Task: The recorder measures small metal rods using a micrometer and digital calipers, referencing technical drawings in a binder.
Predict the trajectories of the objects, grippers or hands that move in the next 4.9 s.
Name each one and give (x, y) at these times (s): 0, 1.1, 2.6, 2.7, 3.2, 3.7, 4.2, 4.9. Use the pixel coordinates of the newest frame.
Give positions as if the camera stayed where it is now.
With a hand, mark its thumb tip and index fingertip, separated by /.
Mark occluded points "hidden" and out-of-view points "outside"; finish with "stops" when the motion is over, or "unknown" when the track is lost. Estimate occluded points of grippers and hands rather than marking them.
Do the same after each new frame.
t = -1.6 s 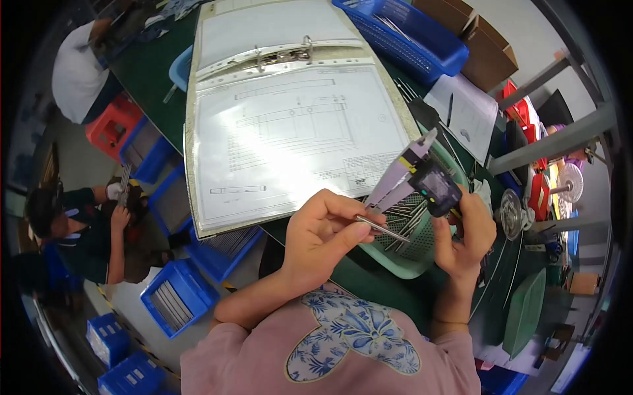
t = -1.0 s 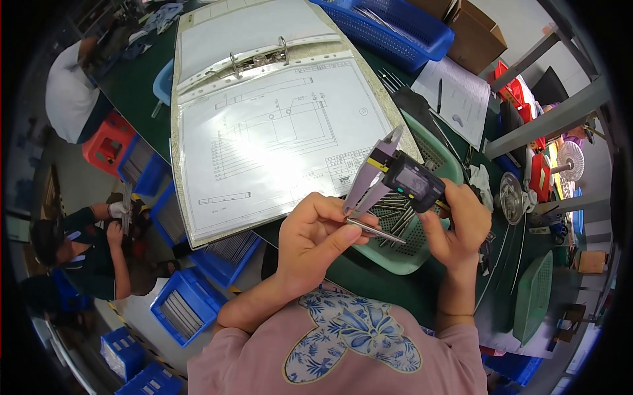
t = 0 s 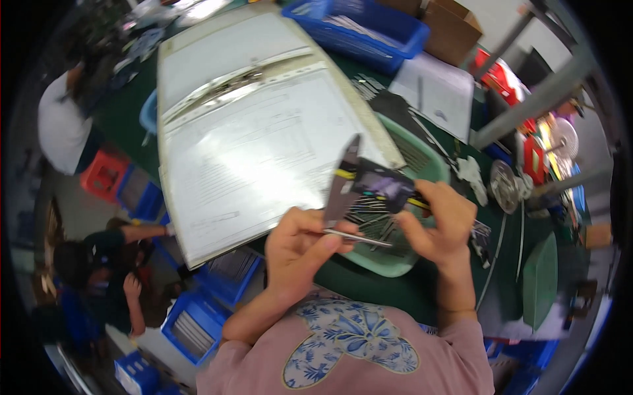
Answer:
digital caliper: (377, 184) (376, 154) (394, 164) (392, 163) (387, 150) (388, 149) (395, 147) (397, 144)
small metal rod: (357, 238) (329, 212) (227, 257) (224, 257) (190, 266) (325, 248) (337, 243) (338, 247)
left hand: (332, 239)/(325, 229) (316, 217)/(307, 209) (213, 263)/(204, 258) (210, 264)/(202, 260) (175, 278)/(168, 271) (307, 258)/(292, 247) (323, 254)/(310, 243) (326, 256)/(312, 245)
right hand: (396, 210)/(414, 186) (392, 179)/(405, 165) (407, 187)/(419, 167) (406, 186)/(417, 167) (399, 177)/(414, 158) (396, 181)/(412, 165) (402, 180)/(415, 164) (402, 179)/(415, 165)

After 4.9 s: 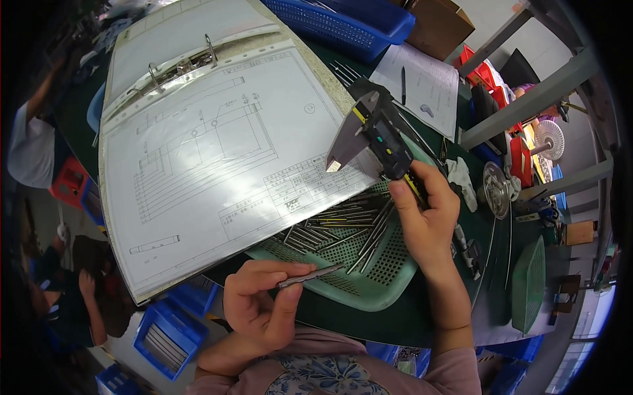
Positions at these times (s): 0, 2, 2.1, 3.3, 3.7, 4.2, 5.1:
digital caliper: (383, 141) (383, 145) (382, 144) (378, 141) (507, 112) (538, 132) (444, 181)
left hand: (296, 286)/(276, 275) (308, 288)/(290, 278) (307, 288)/(290, 278) (309, 275)/(301, 267) (323, 250)/(332, 246) (365, 191)/(373, 184) (355, 234)/(352, 212)
right hand: (390, 185)/(404, 166) (392, 186)/(409, 163) (392, 186)/(408, 164) (393, 180)/(410, 158) (493, 151)/(505, 134) (532, 151)/(536, 138) (447, 215)/(474, 191)

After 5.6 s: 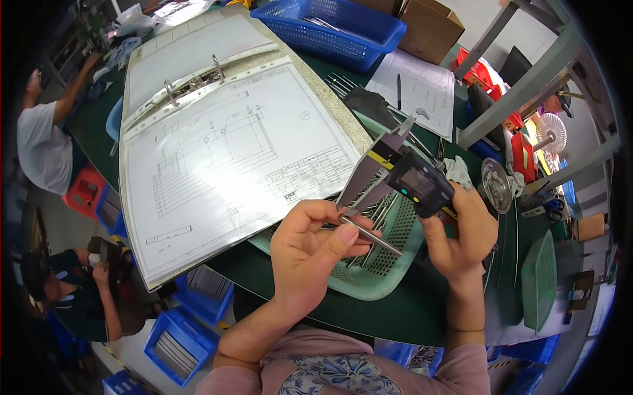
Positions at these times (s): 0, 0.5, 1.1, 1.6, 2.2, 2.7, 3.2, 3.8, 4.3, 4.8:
digital caliper: (414, 180) (411, 178) (398, 179) (408, 178) (404, 177) (393, 180) (469, 137) (489, 127) (435, 178) (419, 178)
left hand: (349, 227)/(345, 213) (349, 227)/(346, 211) (344, 227)/(338, 212) (342, 225)/(340, 210) (343, 221)/(339, 212) (340, 228)/(336, 215) (339, 219)/(344, 210) (377, 192)/(371, 187) (356, 219)/(352, 195) (359, 222)/(357, 207)
right hand: (419, 208)/(441, 182) (419, 209)/(445, 192) (416, 212)/(440, 195) (420, 209)/(442, 186) (416, 211)/(442, 193) (412, 215)/(436, 198) (475, 187)/(495, 164) (493, 182)/(515, 162) (448, 211)/(475, 188) (430, 209)/(454, 186)

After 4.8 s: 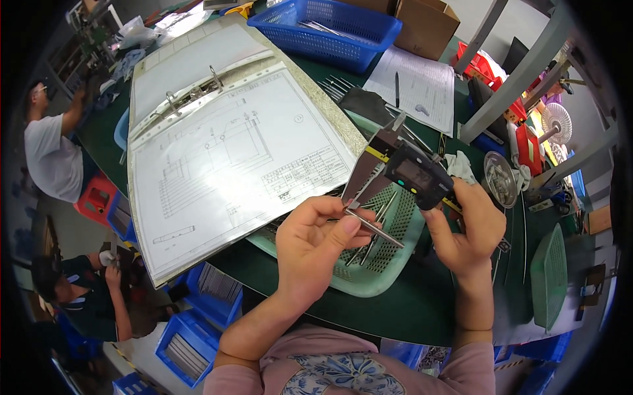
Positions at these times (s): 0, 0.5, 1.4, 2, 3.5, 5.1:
left hand: (352, 219)/(352, 205) (349, 218)/(347, 207) (348, 222)/(346, 209) (344, 221)/(342, 208) (340, 224)/(338, 211) (349, 230)/(346, 217)
right hand: (426, 205)/(449, 180) (419, 210)/(445, 194) (418, 209)/(441, 188) (421, 203)/(444, 184) (433, 204)/(456, 183) (421, 214)/(446, 194)

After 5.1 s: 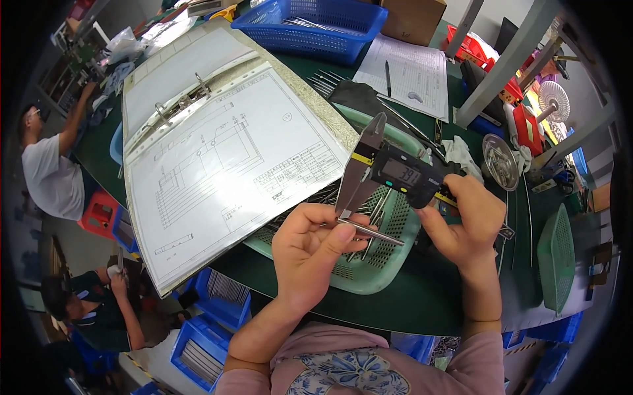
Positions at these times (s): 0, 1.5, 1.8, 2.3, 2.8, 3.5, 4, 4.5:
digital caliper: (402, 173) (477, 115) (475, 128) (417, 169) (415, 168) (403, 172) (408, 170) (411, 171)
small metal rod: hidden hidden (400, 210) (379, 232) (382, 232) (378, 233) (378, 234) hidden
left hand: (346, 228)/(343, 214) (374, 195)/(368, 187) (391, 199)/(385, 181) (352, 222)/(345, 205) (357, 223)/(350, 211) (351, 226)/(345, 211) (352, 227)/(346, 212) unknown
right hand: (420, 205)/(444, 183) (492, 169)/(511, 142) (480, 176)/(504, 150) (432, 203)/(454, 172) (429, 201)/(456, 184) (424, 205)/(449, 187) stops

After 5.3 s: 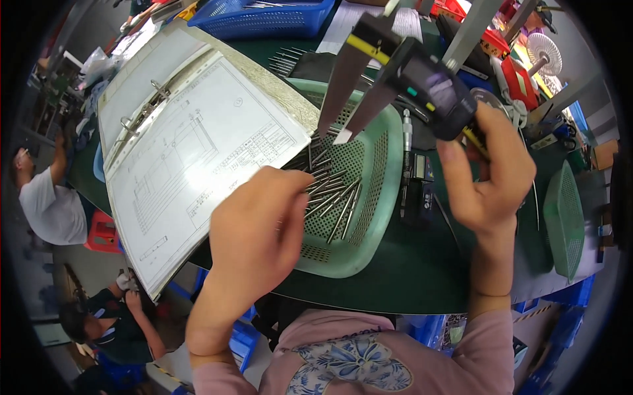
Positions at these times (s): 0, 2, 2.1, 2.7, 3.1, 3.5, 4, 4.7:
digital caliper: (423, 84) (384, 143) (386, 143) (381, 120) (415, 99) (425, 94) (410, 95) (472, 97)
small metal rod: hidden (347, 215) (348, 216) (324, 212) hidden hidden hidden hidden
left hand: (297, 198)/(295, 190) (318, 216)/(309, 195) (317, 216)/(309, 195) (311, 207)/(300, 188) (345, 214)/(350, 187) (341, 211)/(349, 198) (320, 206)/(322, 203) (337, 221)/(335, 202)
right hand: (448, 139)/(466, 101) (400, 177)/(434, 153) (400, 177)/(434, 154) (409, 163)/(429, 133) (445, 151)/(467, 112) (446, 144)/(471, 111) (435, 142)/(456, 113) (462, 142)/(477, 105)

